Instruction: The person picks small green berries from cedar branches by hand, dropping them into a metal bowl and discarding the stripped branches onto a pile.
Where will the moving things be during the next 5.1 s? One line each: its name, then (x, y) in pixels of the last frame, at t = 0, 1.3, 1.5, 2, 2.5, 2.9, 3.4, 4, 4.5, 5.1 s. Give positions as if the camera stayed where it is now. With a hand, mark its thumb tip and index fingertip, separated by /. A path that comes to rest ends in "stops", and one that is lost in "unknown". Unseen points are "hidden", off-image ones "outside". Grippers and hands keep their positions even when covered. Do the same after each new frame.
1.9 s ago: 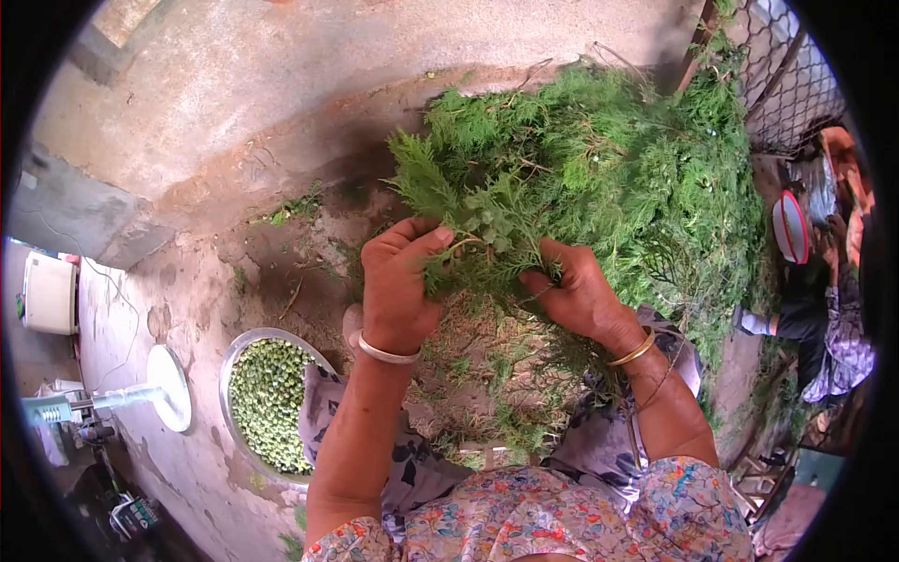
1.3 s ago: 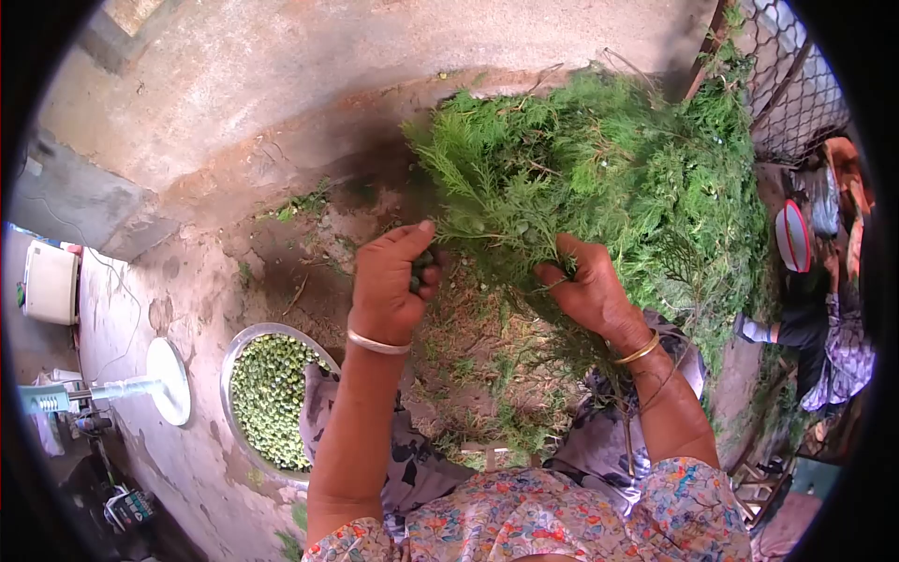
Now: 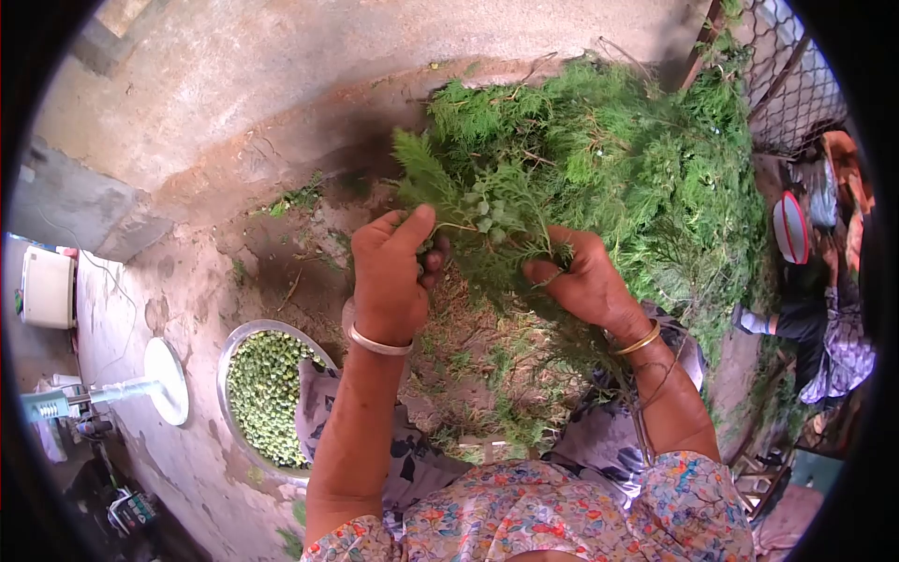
leafy cedar branch: (503, 236) (538, 236) (529, 237) (524, 237) (537, 242) (543, 238) (557, 224) (518, 291) (526, 383) (787, 483)
handful of green berries: (427, 254) (483, 257) (469, 256) (429, 255) (457, 262) (479, 268) (394, 255) (208, 394) hidden hidden
left hand: (427, 208)/(432, 225) (516, 250)/(511, 250) (506, 240)/(501, 256) (424, 217)/(442, 219) (497, 237)/(499, 227) (489, 236)/(495, 235) (380, 221)/(403, 205) (187, 376)/(196, 364) (219, 431)/(216, 417) outside/(453, 555)
right hand: (530, 264)/(527, 244) (535, 263)/(528, 236) (531, 266)/(526, 243) (555, 253)/(549, 235) (570, 236)/(556, 220) (556, 249)/(548, 229) (573, 226)/(570, 222) (555, 271)/(554, 261) (583, 423)/(594, 399) (736, 527)/(765, 506)

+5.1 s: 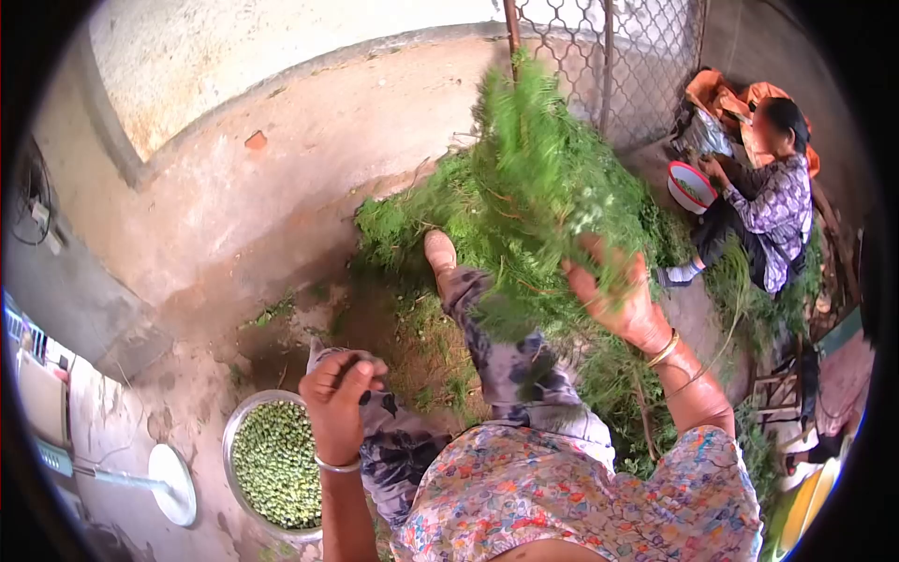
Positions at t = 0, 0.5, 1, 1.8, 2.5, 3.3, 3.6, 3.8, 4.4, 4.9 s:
leafy cedar branch: (548, 211) (497, 343) (495, 331) (489, 329) (495, 325) (501, 330) (504, 332) (503, 331) (501, 336) (506, 338)
left hand: (365, 362)/(371, 359) (460, 389)/(452, 378) (515, 348)/(512, 328) (512, 369)/(502, 351) (489, 331)/(504, 343) (532, 360)/(524, 349) (508, 350)/(504, 348) (512, 361)/(513, 358) (520, 369)/(528, 378) (496, 366)/(500, 368)
right hand: (572, 273)/(574, 243) (549, 392)/(538, 354) (527, 418)/(535, 375) (523, 329)/(524, 325) (530, 323)/(530, 330) (544, 330)/(544, 334) (547, 330)/(550, 330) (548, 335)/(551, 335) (546, 341)/(547, 341) (583, 324)/(587, 323)

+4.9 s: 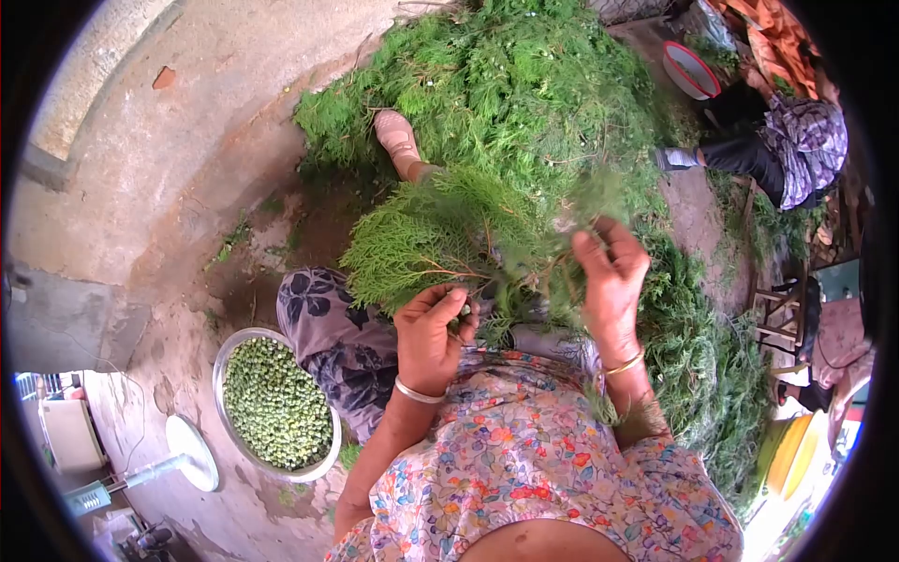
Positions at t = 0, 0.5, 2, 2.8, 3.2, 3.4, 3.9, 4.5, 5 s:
leafy cedar branch: (471, 253) (473, 251) (472, 248) (484, 247) (458, 249) (459, 248) (453, 253) (493, 250) (483, 255)
handful of green berries: (461, 313) (441, 313) (448, 309) (472, 313) hidden hidden hidden (445, 310) (444, 328)
left hand: (461, 291)/(466, 292) (424, 271)/(449, 292) (438, 277)/(460, 274) (479, 284)/(487, 287) (534, 286)/(513, 282) (527, 291)/(506, 295) (499, 293)/(484, 303) (436, 287)/(459, 280) (423, 286)/(455, 299)
right hand: (579, 234)/(584, 231) (581, 228)/(577, 222) (564, 250)/(557, 235) (574, 246)/(563, 229) (540, 274)/(525, 254) (533, 279)/(518, 264) (511, 299)/(513, 286) (612, 238)/(592, 251) (599, 237)/(577, 244)

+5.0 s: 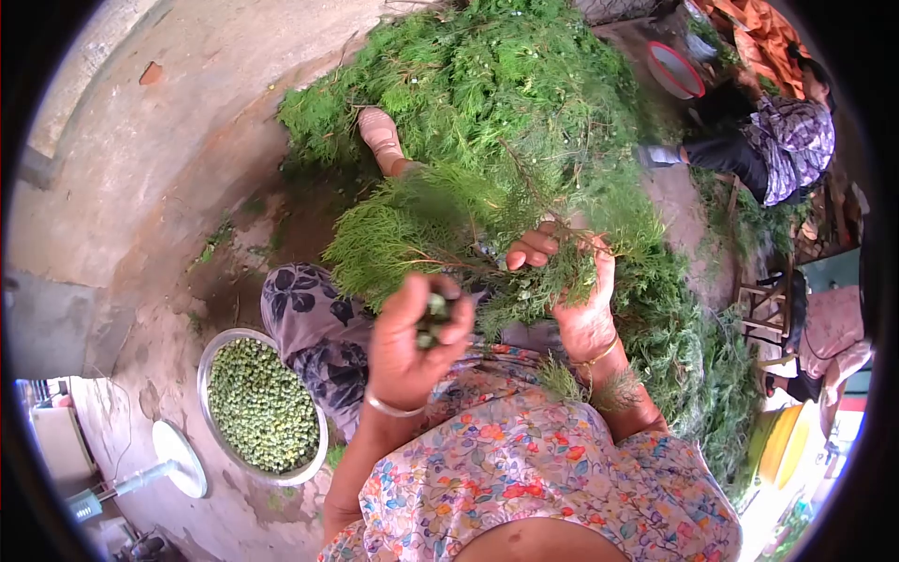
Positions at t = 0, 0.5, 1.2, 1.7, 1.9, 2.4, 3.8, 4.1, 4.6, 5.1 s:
leafy cedar branch: (471, 246) (452, 238) (454, 237) (444, 239) (449, 245) (460, 249) (438, 247) (433, 250) (496, 249) (494, 250)
left hand: (411, 276)/(444, 289) (216, 406)/(192, 407) (497, 300)/(489, 285) (499, 323)/(499, 307) (507, 337)/(507, 318) (507, 331)/(497, 325) (478, 317)/(469, 306) (462, 292)/(460, 286) (475, 305)/(465, 291) (456, 291)/(452, 302)
right hand: (586, 227)/(564, 234) (551, 225)/(532, 217) (518, 230)/(505, 235) (500, 270)/(506, 302) (504, 267)/(503, 290) (525, 239)/(539, 266) (514, 266)/(513, 252) (490, 264)/(492, 269) (627, 240)/(627, 245) (584, 266)/(585, 274)

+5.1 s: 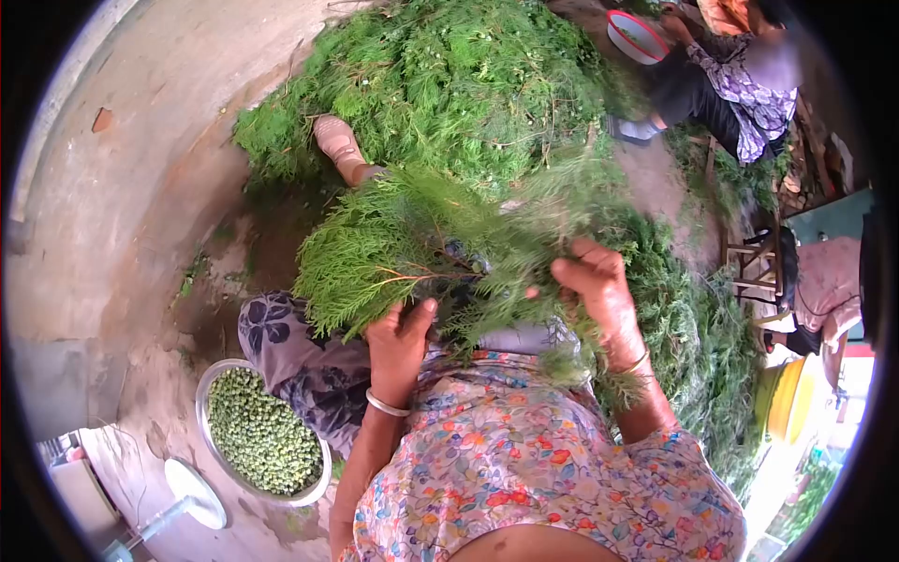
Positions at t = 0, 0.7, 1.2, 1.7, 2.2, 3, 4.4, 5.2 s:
leafy cedar branch: (457, 260) (421, 273) (423, 263) (425, 260) (429, 258) (477, 261) (452, 253) (441, 272)
left hand: (425, 304)/(423, 316) (397, 366)/(385, 359) (466, 308)/(445, 295) (475, 308)/(458, 301) (482, 304)/(463, 294) (474, 304)/(464, 299) (434, 292)/(449, 299) (429, 294)/(437, 305)
right hand: (556, 265)/(558, 273) (488, 324)/(487, 306) (503, 300)/(503, 295) (487, 264)/(501, 257) (483, 263)/(504, 255) (551, 204)/(542, 219) (476, 319)/(468, 282) (501, 250)/(519, 256)

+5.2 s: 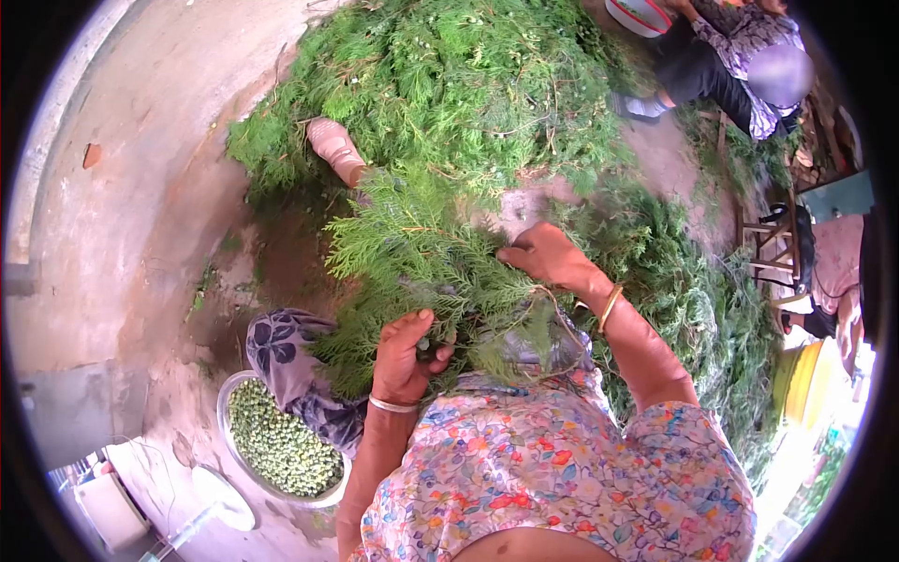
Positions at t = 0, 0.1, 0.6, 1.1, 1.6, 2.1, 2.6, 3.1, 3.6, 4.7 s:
leafy cedar branch: (442, 281) (447, 281) (454, 261) (437, 277) (437, 288) (451, 286) (444, 280) (414, 303) (417, 362) (493, 175)
handful of green berries: (426, 347) (429, 348) hidden hidden hidden (451, 341) (404, 330) (324, 363) (308, 420) hidden
left hand: (429, 311)/(438, 322) (436, 312)/(441, 324) (484, 304)/(479, 291) (483, 313)/(474, 306) (466, 313)/(469, 330) (454, 312)/(462, 324) (386, 302)/(406, 310) (313, 354)/(322, 338) (298, 414)/(297, 397) (280, 437)/(280, 436)
right hand: (504, 255)/(524, 259) (512, 258)/(524, 256) (527, 258)/(563, 273) (506, 308)/(504, 307) (523, 302)/(551, 235) (528, 331)/(542, 264) (531, 309)/(549, 289) (523, 308)/(496, 278) (528, 355)/(493, 335) (620, 223)/(582, 235)

